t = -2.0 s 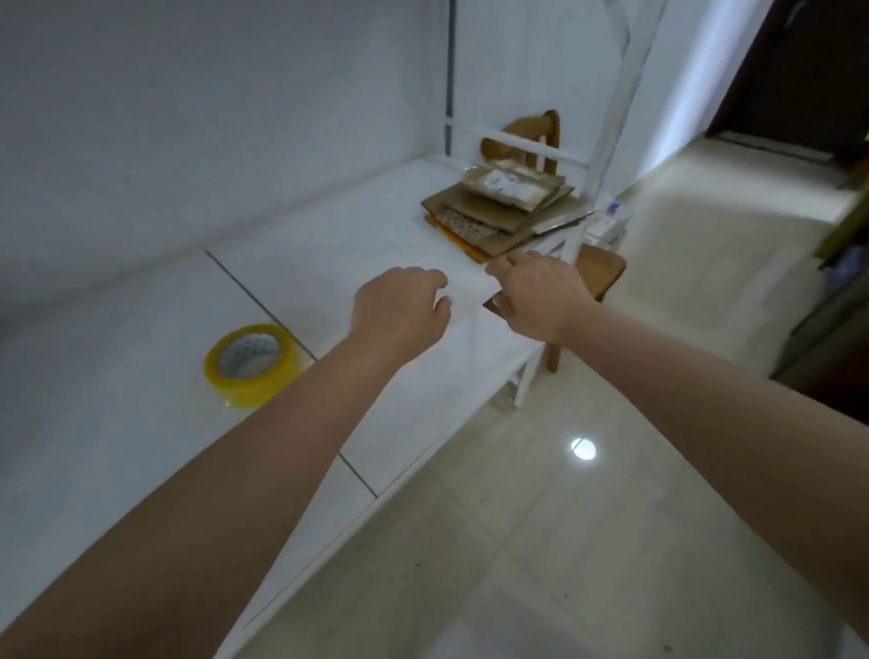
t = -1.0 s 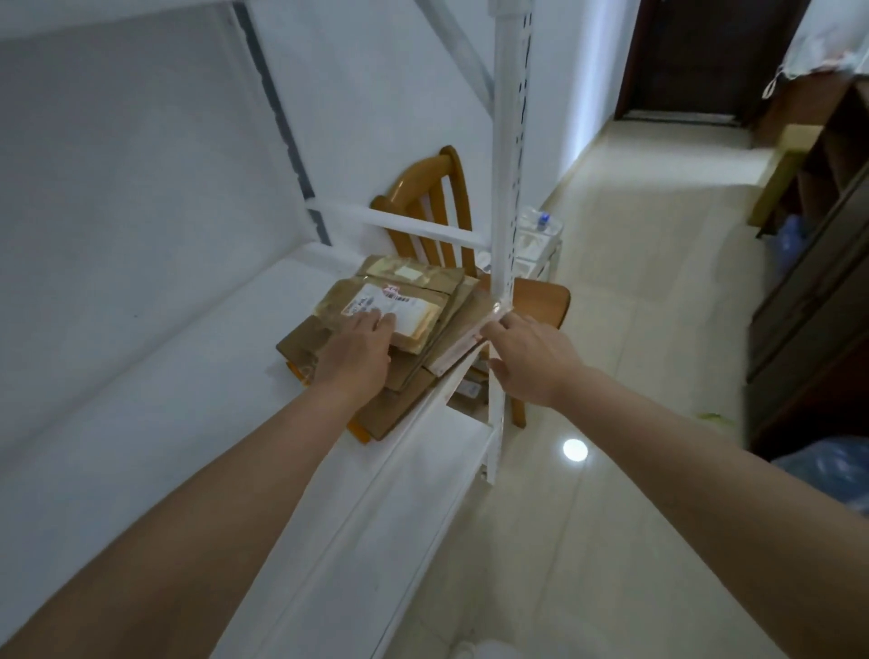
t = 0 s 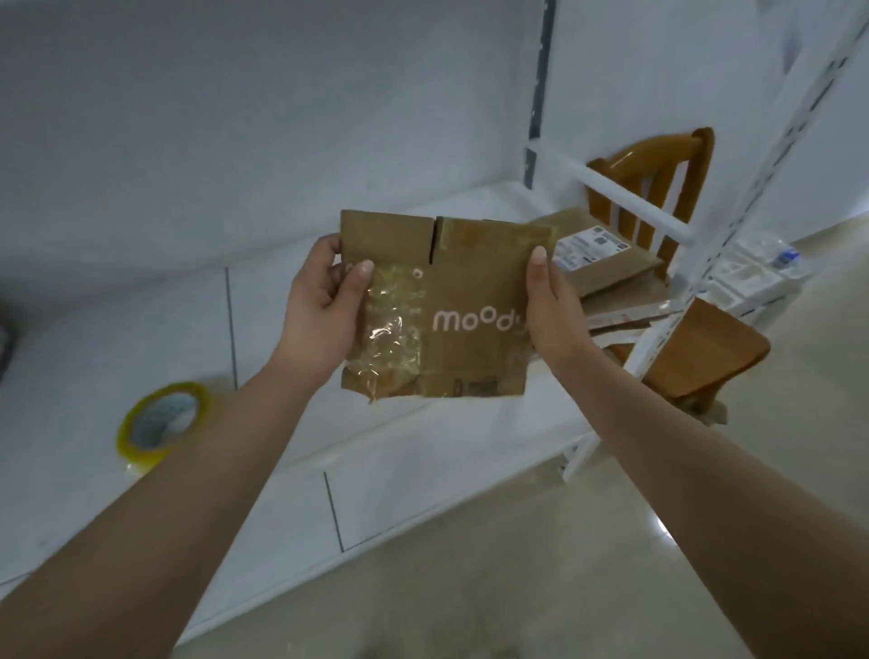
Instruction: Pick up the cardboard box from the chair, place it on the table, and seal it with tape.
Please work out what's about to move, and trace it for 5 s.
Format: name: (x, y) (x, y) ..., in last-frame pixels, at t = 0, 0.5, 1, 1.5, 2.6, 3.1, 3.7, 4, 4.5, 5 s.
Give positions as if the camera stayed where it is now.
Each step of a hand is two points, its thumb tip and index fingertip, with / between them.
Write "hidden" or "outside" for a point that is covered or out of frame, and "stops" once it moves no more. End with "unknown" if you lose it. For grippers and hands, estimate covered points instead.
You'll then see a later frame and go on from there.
small brown "moody" cardboard box: (443, 310) outside outside outside outside outside outside stops
yellow roll of packing tape: (166, 425) (166, 425) (166, 425) (166, 425) outside outside outside outside outside outside
left hand: (362, 261)/(367, 246) outside outside outside outside outside outside outside outside outside
right hand: (538, 246)/(520, 251) (83, 317)/(52, 337) outside outside outside outside outside outside outside outside

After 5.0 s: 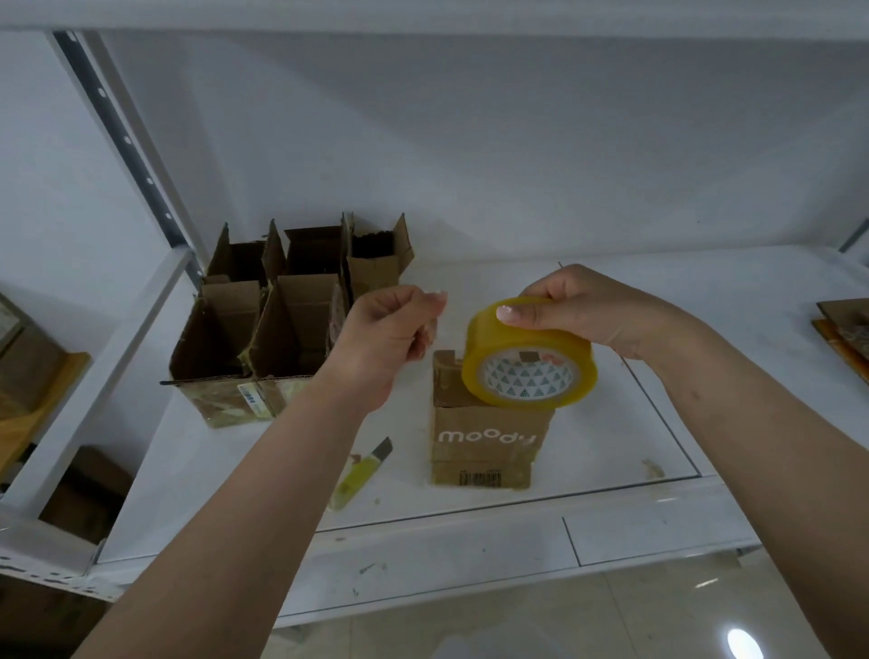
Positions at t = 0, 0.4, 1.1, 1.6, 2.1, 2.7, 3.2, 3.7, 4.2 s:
small brown "moody" cardboard box: (486, 429) (486, 429) (486, 429) (486, 429) (516, 417) (509, 421) (505, 429) (492, 414) (492, 414)
yellow roll of packing tape: (528, 357) (517, 357) (534, 365) (542, 364) (611, 370) (594, 454) (606, 465) (597, 466) (592, 464)
yellow utility knife: (361, 473) (361, 473) (361, 473) (361, 473) (361, 473) (361, 473) (361, 473) (361, 473) (392, 446)
left hand: (439, 296)/(423, 332) (398, 341)/(391, 369) (441, 396)/(432, 433) (485, 414)/(434, 361) (510, 438)/(481, 331) (496, 439)/(483, 329) (509, 439)/(514, 357) (468, 425)/(420, 359) (363, 452)/(363, 465)
right hand: (503, 313)/(502, 336) (490, 305)/(493, 324) (504, 317)/(503, 327) (514, 316)/(507, 324) (561, 318)/(577, 339) (545, 391)/(582, 424) (542, 408)/(558, 419) (536, 401)/(545, 411) (536, 399)/(547, 413)

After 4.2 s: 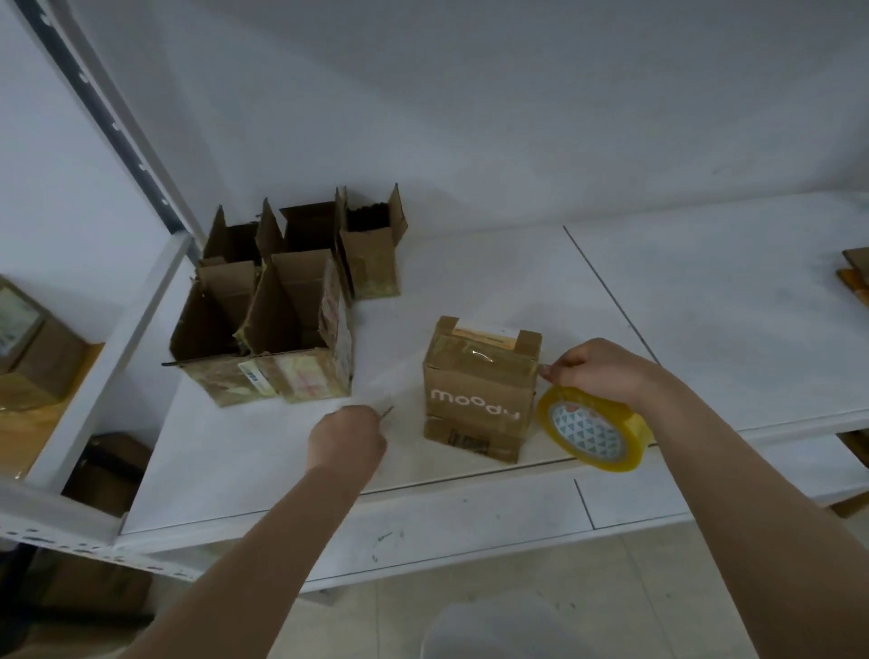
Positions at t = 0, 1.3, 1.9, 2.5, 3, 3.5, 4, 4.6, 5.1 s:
small brown "moody" cardboard box: (481, 387) (481, 387) (474, 372) (488, 366) (487, 353) stops
yellow roll of packing tape: (592, 427) (631, 433) (640, 440) (629, 430) (611, 434) (653, 424) (627, 406) (567, 410) (580, 410)
yellow utility knife: (380, 414) (586, 361) (563, 325) (530, 344) (573, 334) (429, 341) (428, 344) (425, 389) (538, 317)
left hand: (364, 425)/(365, 438) (551, 360)/(533, 375) (549, 355)/(522, 346) (506, 395)/(500, 360) (591, 343)/(558, 369) (432, 328)/(419, 356) (434, 336)/(416, 367) (437, 378)/(427, 416) (531, 321)/(530, 355)
right hand: (534, 365)/(547, 379) (584, 375)/(580, 387) (605, 379)/(603, 390) (580, 365)/(570, 369) (567, 363)/(556, 381) (581, 355)/(592, 369) (560, 356)/(583, 364) (517, 374)/(539, 376) (522, 374)/(540, 377)

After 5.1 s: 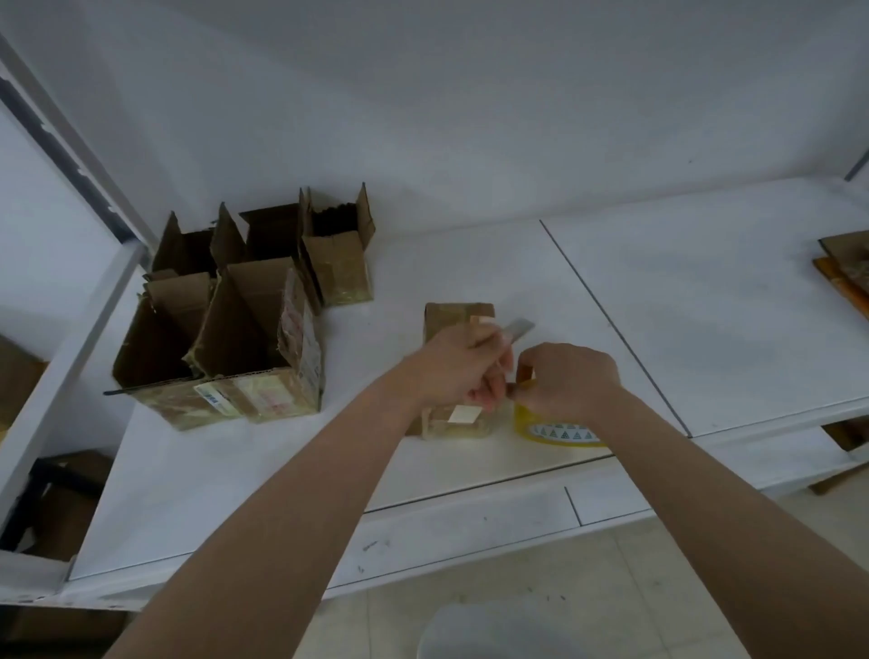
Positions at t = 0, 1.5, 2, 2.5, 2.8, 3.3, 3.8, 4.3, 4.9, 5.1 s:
small brown "moody" cardboard box: (458, 370) (450, 352) (474, 349) (500, 366) (504, 371) stops
yellow roll of packing tape: (559, 419) (628, 447) (636, 430) (634, 418) (635, 412) (599, 413) (626, 414) (605, 432) (589, 438) (590, 434)
yellow utility knife: (505, 337) (511, 339) (492, 350) (493, 360) (483, 356) (503, 311) (384, 355) (416, 389) (482, 296) (531, 323)
left hand: (505, 330)/(505, 367) (490, 375)/(484, 360) (474, 370)/(495, 330) (486, 369)/(502, 324) (493, 342)/(499, 352) (538, 317)/(522, 348) (415, 347)/(402, 382) (442, 380)/(438, 420) (486, 299)/(489, 340) (535, 323)/(532, 370)
right hand: (499, 384)/(518, 385) (566, 382)/(569, 398) (583, 368)/(585, 383) (567, 353)/(564, 365) (564, 336)/(557, 351) (553, 328)/(538, 341) (543, 349)/(574, 367) (537, 380)/(565, 393) (532, 382)/(554, 395) (543, 383)/(546, 392)

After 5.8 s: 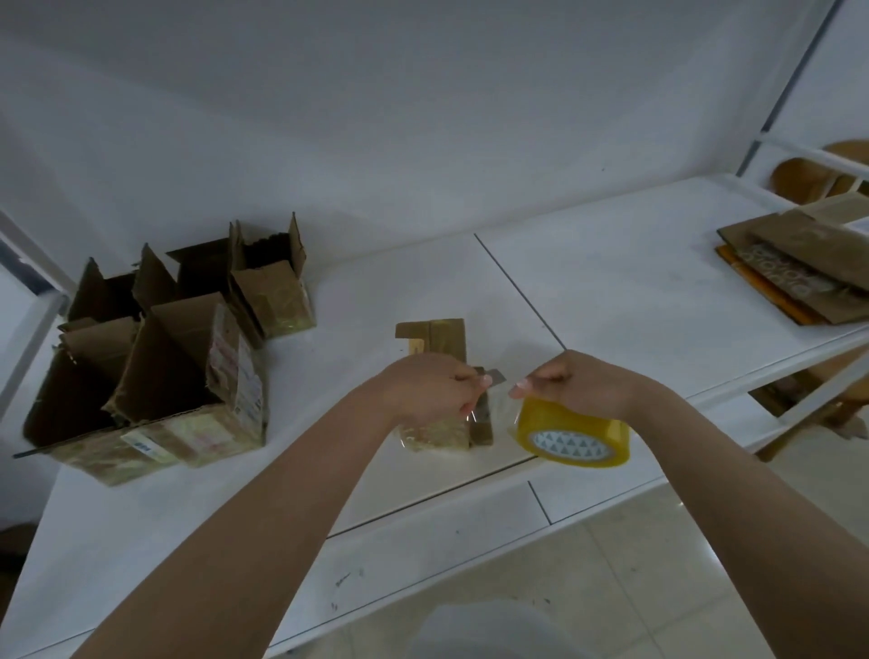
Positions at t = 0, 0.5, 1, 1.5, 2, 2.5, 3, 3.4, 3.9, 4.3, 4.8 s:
yellow roll of packing tape: (570, 431) (598, 445) (595, 426) (585, 408) (559, 357) (586, 381) stops
yellow utility knife: (489, 379) (495, 372) (485, 346) (520, 337) (495, 353) (325, 458) (276, 483) stops
left hand: (491, 372)/(465, 409) (489, 362)/(460, 401) (474, 389)/(460, 381) (547, 339)/(533, 367) (504, 345)/(516, 359) (324, 463)/(314, 453) (422, 410)/(417, 380) (422, 415)/(414, 384) (396, 420)/(396, 375) (410, 423)/(406, 387) (431, 406)/(421, 360)
right hand: (512, 380)/(508, 400) (540, 373)/(536, 400) (542, 349)/(535, 372) (542, 325)/(548, 369) (545, 329)/(546, 314) (535, 377)/(551, 342) (444, 400)/(434, 370) (441, 413)/(439, 381) (442, 407)/(438, 378) (442, 404)/(438, 373) (454, 417)/(449, 379)

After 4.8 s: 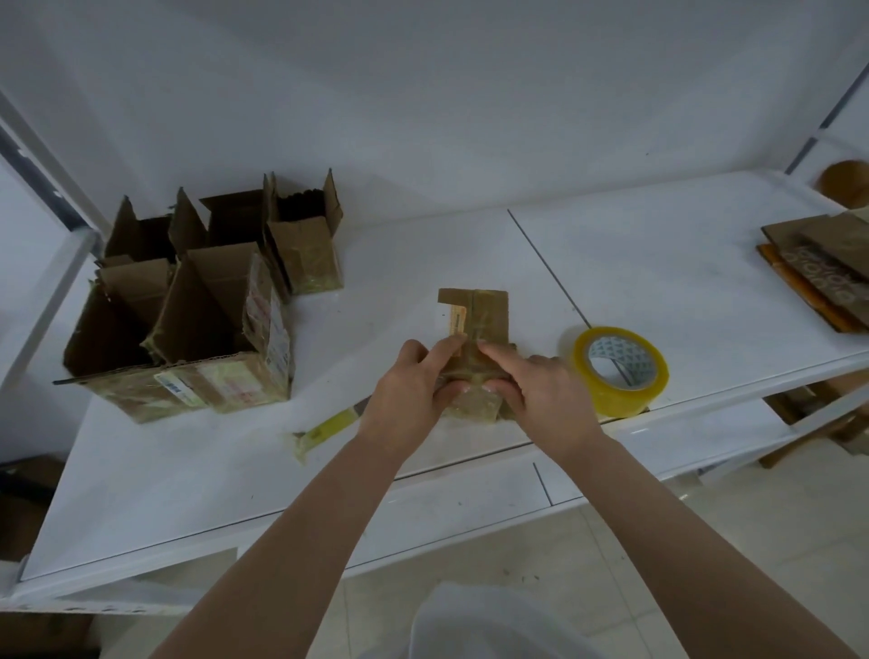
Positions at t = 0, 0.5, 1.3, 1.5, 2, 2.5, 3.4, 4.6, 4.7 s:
small brown "moody" cardboard box: (474, 348) (476, 354) (500, 381) (504, 399) (467, 373) (469, 370) (465, 373) (471, 373) (472, 373)
left hand: (462, 376)/(456, 328) (463, 376)/(456, 333) (448, 384)/(476, 348) (457, 380)/(484, 338) (420, 342)/(433, 315) (455, 385)/(458, 359) (438, 403)/(448, 366) (455, 400)/(453, 348) (457, 402)/(455, 349)
right hand: (485, 388)/(483, 350) (501, 384)/(505, 359) (537, 322)/(535, 290) (499, 343)/(484, 300) (490, 370)/(484, 340) (469, 404)/(472, 343) (466, 394)/(469, 338) (517, 404)/(523, 406) (500, 405)/(519, 404)

